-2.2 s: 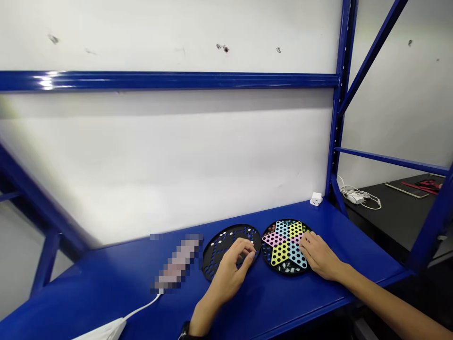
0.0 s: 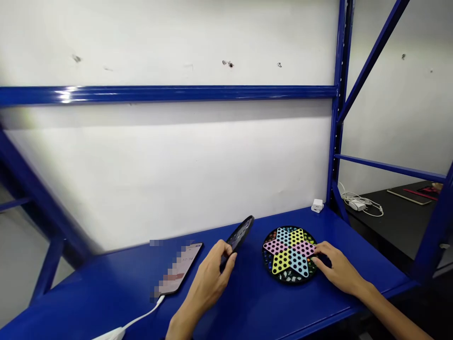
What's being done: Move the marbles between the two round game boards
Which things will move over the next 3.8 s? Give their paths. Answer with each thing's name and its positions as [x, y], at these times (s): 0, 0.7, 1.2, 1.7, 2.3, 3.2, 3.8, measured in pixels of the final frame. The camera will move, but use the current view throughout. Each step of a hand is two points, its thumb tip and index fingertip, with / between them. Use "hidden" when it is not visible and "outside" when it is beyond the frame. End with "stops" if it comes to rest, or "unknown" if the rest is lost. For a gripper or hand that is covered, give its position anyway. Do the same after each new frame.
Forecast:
round black lid with printed game board: [237, 239] [276, 251] [272, 254] [272, 254] [274, 252] [220, 227] [235, 238]
round Chinese checkers board with colorful star: [290, 252] [277, 263] [272, 264] [273, 263] [274, 260] [274, 254] [282, 246]
left hand: [235, 254]/[231, 260] [256, 235]/[251, 242] [251, 243]/[252, 236] [258, 250]/[256, 235] [255, 246]/[254, 236] [212, 225]/[208, 224] [242, 252]/[246, 251]
right hand: [315, 257]/[313, 256] [298, 265]/[297, 249] [285, 254]/[284, 238] [276, 248]/[277, 231] [283, 236]/[280, 229] [291, 238]/[284, 237] [302, 234]/[291, 234]

